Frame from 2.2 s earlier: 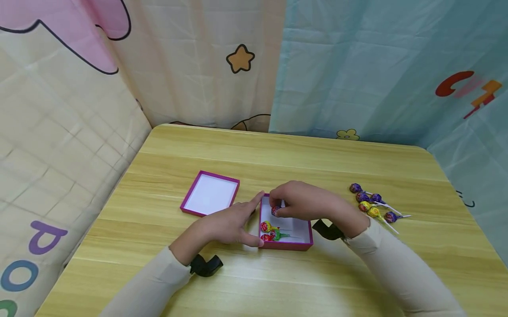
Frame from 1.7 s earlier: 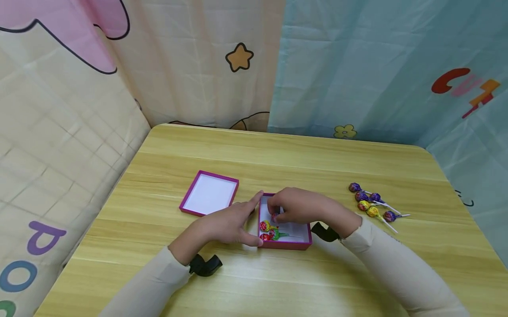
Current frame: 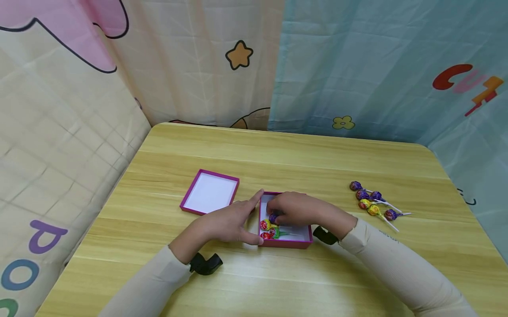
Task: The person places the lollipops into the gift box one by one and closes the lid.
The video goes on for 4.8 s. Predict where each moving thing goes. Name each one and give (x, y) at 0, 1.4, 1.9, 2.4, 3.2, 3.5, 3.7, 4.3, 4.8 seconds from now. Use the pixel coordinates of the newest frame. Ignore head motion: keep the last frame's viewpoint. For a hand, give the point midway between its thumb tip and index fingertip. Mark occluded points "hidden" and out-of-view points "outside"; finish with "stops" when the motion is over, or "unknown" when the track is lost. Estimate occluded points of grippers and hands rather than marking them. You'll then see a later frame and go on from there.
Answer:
right hand: (271, 222) (271, 219) (271, 219) (271, 221) (270, 220) (271, 220) (271, 220) (271, 220) (280, 205)

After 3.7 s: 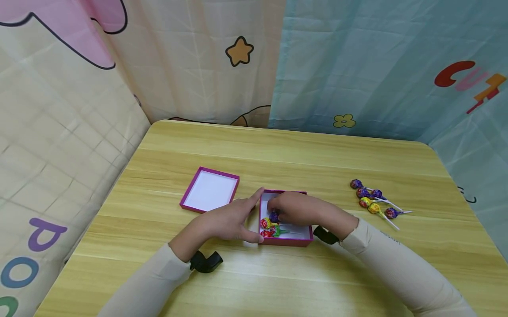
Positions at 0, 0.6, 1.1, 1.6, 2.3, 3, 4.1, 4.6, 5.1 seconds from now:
yellow lollipop: (374, 208) (374, 208) (374, 208) (374, 208) (374, 208) (374, 208) (370, 210) (359, 207) (343, 200)
right hand: (272, 218) (271, 218) (280, 203) (323, 190) (367, 198) (375, 207) (368, 213) (357, 211) (341, 205)

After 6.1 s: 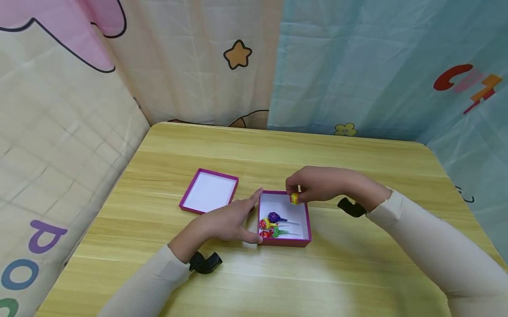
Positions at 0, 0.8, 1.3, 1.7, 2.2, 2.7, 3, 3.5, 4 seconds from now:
yellow lollipop: (294, 198) (272, 208) (267, 210) stops
right hand: (293, 202) (268, 210) (263, 210) (262, 211) (262, 210) (264, 211) (264, 210) (267, 208) (284, 204)

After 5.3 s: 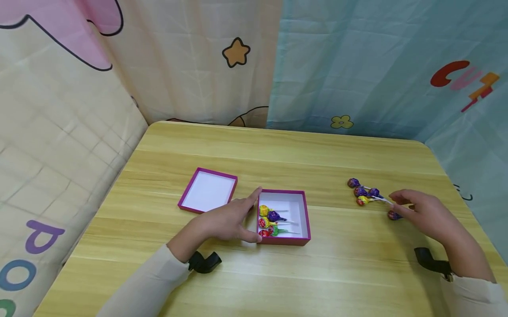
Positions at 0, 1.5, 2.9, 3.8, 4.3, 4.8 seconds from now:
purple and red lollipop: (394, 215) (390, 219) (367, 202) (329, 194) (309, 193) (295, 194)
right hand: (389, 204) (390, 221) (365, 205) (328, 200) (309, 198) (295, 198)

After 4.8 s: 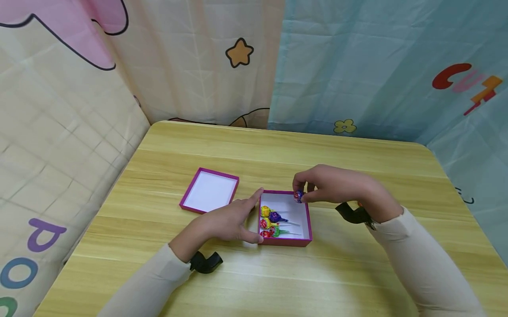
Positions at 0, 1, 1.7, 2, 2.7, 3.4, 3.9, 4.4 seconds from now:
purple and red lollipop: (299, 196) (276, 203) (274, 206) (276, 205) (276, 206) (277, 206) (271, 204) (272, 204)
right hand: (297, 200) (274, 208) (272, 211) (273, 211) stops

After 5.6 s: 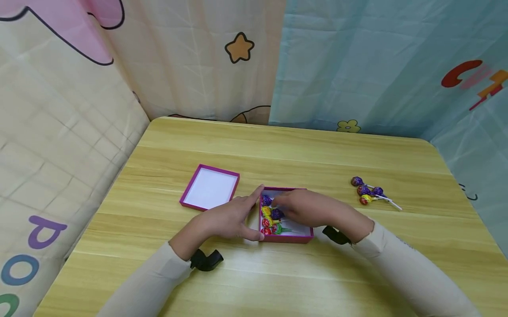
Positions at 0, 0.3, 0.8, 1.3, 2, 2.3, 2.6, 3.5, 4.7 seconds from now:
right hand: (274, 213) (274, 216) (275, 218) (276, 218) (277, 213) (277, 215) (277, 215) (306, 188) (366, 200)

